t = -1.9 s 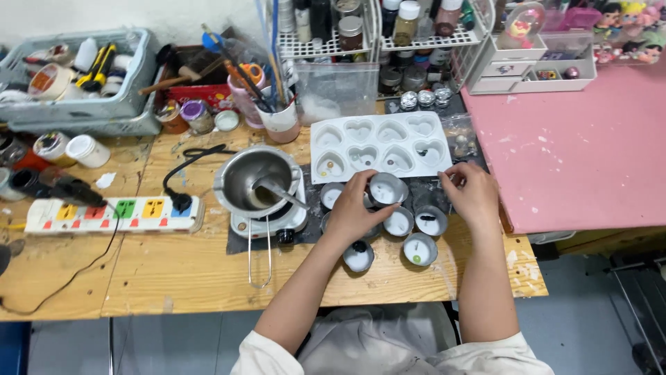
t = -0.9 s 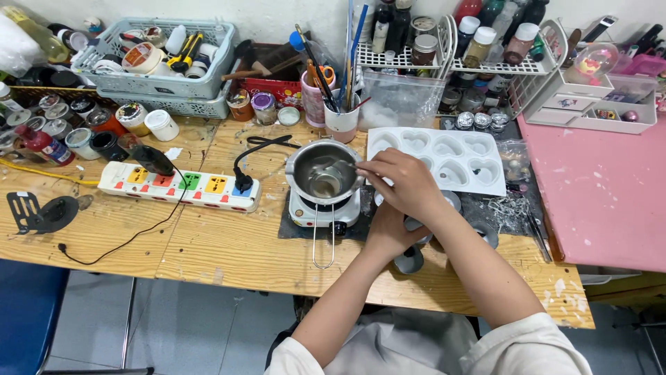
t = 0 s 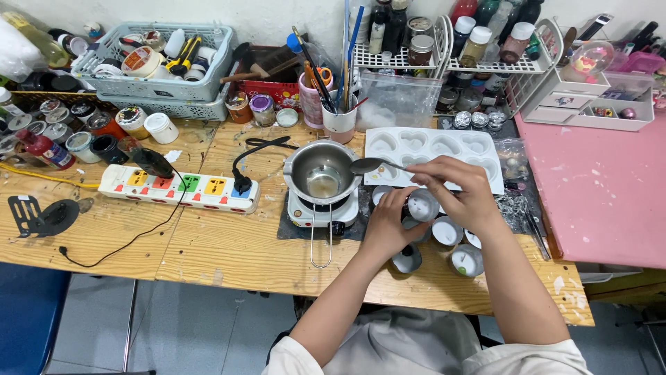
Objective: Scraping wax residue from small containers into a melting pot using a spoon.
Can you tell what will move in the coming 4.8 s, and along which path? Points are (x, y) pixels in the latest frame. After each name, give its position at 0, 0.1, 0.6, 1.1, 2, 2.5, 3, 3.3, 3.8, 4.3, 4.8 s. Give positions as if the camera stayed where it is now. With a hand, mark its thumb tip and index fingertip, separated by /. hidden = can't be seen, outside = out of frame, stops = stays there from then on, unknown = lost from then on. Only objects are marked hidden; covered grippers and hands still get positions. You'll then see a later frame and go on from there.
small metal candle cup: (421, 205) (421, 205) (419, 169) (417, 174) (432, 175) (429, 181) (425, 184) (413, 177) (412, 177) (412, 179) (411, 184)
metal spoon: (399, 168) (404, 155) (474, 134) (463, 168) (447, 188) (443, 186) (438, 189) (434, 174) (423, 180) (418, 184) (416, 193)
left hand: (430, 226)/(415, 188) (428, 226)/(415, 188) (434, 184)/(412, 152) (433, 186)/(408, 156) (427, 176)/(427, 157) (411, 167)/(428, 162) (404, 163)/(427, 166) (393, 165)/(417, 159) (390, 163)/(411, 160) (389, 163)/(410, 162) (388, 164)/(410, 168)
right hand: (422, 177)/(411, 166) (438, 168)/(431, 161) (493, 170)/(486, 152) (482, 177)/(478, 173) (458, 192)/(454, 180) (458, 191)/(458, 182) (451, 186)/(455, 180) (460, 179)/(458, 170) (443, 182)/(446, 183) (442, 192)/(440, 187) (442, 198)/(442, 195)

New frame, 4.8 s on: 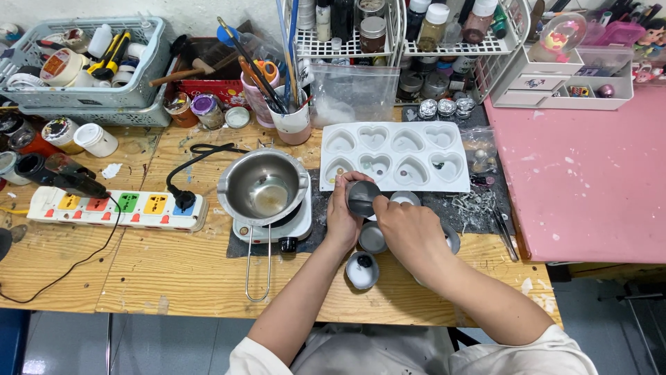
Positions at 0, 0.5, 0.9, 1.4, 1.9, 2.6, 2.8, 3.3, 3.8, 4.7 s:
small metal candle cup: (362, 198) (365, 203) (368, 209) (371, 206) (360, 198) (361, 204) (361, 203) (353, 203) (359, 211) (366, 216)
metal spoon: (373, 203) (374, 208) (376, 212) (384, 203) (384, 194) (373, 204) (370, 201) (356, 202) (359, 211) (366, 222)
left hand: (334, 177)/(360, 180) (339, 177)/(365, 188) (346, 175)/(373, 193) (352, 179)/(372, 184) (329, 177)/(358, 179) (342, 190)/(352, 183) (342, 183)/(355, 182) (326, 185)/(350, 188) (332, 183)/(357, 195) (344, 184)/(366, 205)
right hand: (393, 215)/(392, 212) (395, 219)/(395, 219) (396, 223)/(397, 221) (405, 217)/(403, 210) (404, 204)/(400, 196) (384, 213)/(392, 209) (385, 212)/(388, 205) (376, 218)/(375, 209) (378, 227)/(377, 221) (383, 234)/(383, 230)

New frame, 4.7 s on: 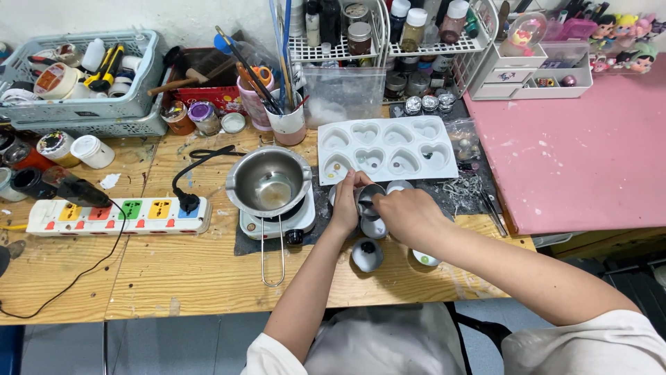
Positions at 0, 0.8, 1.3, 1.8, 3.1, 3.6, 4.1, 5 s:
small metal candle cup: (370, 200) (374, 199) (365, 187) hidden (361, 183) stops
metal spoon: (373, 202) (395, 206) (412, 211) (320, 157) (391, 169) (380, 195) (377, 196) (374, 187)
left hand: (348, 170)/(369, 190) (356, 176)/(378, 187) (336, 169)/(361, 173) (354, 169)/(357, 160) (340, 166)/(364, 166) (347, 168)/(367, 169) stops
right hand: (389, 212)/(389, 209) (382, 206)/(392, 208) (375, 195)/(388, 213) (310, 166)/(331, 163) (394, 176)/(403, 173) (400, 199)/(398, 196) (399, 199)/(398, 197) (394, 195)/(397, 193)

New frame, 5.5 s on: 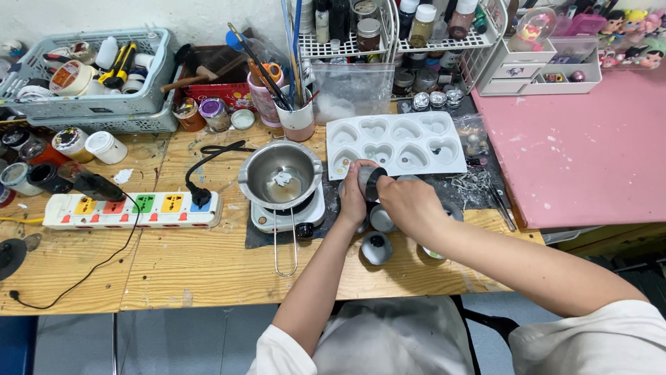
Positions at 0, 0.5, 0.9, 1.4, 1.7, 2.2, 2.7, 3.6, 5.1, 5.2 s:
metal spoon: (378, 183) (388, 187) (384, 186) (386, 187) (385, 194) (420, 206) (329, 152) (379, 147) (383, 182) (383, 180)
left hand: (349, 164)/(375, 168) (361, 172)/(381, 171) (359, 165)/(380, 172) (364, 169)/(381, 176) (367, 172)/(382, 180) (355, 163)/(377, 171) (360, 169)/(373, 178) (353, 162)/(369, 162) (353, 162)/(376, 167) (356, 162)/(379, 167)
right hand: (394, 193)/(396, 190) (385, 195)/(395, 198) (385, 196)/(394, 195) (391, 198)/(397, 199) (395, 200)/(396, 197) (385, 194)/(399, 210) (314, 161)/(343, 161) (379, 156)/(385, 152) (407, 190)/(408, 186) (407, 190)/(407, 185)

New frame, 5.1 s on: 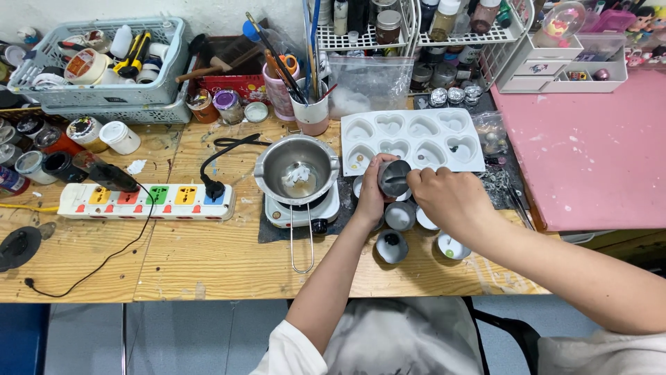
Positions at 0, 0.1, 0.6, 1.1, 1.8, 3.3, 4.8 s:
metal spoon: (404, 179) (405, 178) (400, 180) (404, 180) (432, 204) (401, 158) (406, 177)
left hand: (372, 158)/(396, 163) (375, 158)/(398, 163) (380, 163)/(400, 171) (382, 168)/(401, 173) (361, 163)/(382, 154) (356, 159)/(383, 159) (386, 165)/(407, 175)
right hand: (429, 188)/(430, 184) (429, 188)/(430, 184) (419, 196)/(418, 189) (414, 195)/(417, 194) (398, 185)/(398, 203) (425, 166)/(410, 147) (430, 180)/(430, 175)

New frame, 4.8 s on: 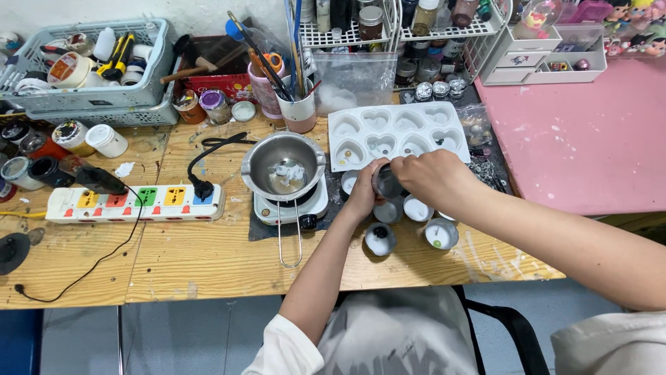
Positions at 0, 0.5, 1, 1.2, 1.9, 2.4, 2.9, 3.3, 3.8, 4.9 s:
metal spoon: (390, 171) (389, 165) (390, 169) (395, 172) (397, 176) (395, 176) (396, 179) (396, 176) (398, 181) (402, 185)
left hand: (371, 160)/(393, 169) (364, 160)/(388, 161) (365, 162)/(385, 172) (372, 165)/(392, 175) (374, 161)/(397, 176) (379, 162)/(400, 179) (379, 165)/(399, 175) (375, 160)/(400, 176) (383, 167)/(401, 180) (387, 165)/(398, 189)
right hand: (414, 173)/(413, 168) (413, 173)/(415, 159) (409, 174)/(411, 169) (418, 177)/(414, 171) (420, 182)/(422, 178) (418, 183)/(420, 180) (419, 188)/(419, 184) (418, 181)/(420, 181) (419, 191)/(421, 188) (404, 195)/(414, 198)

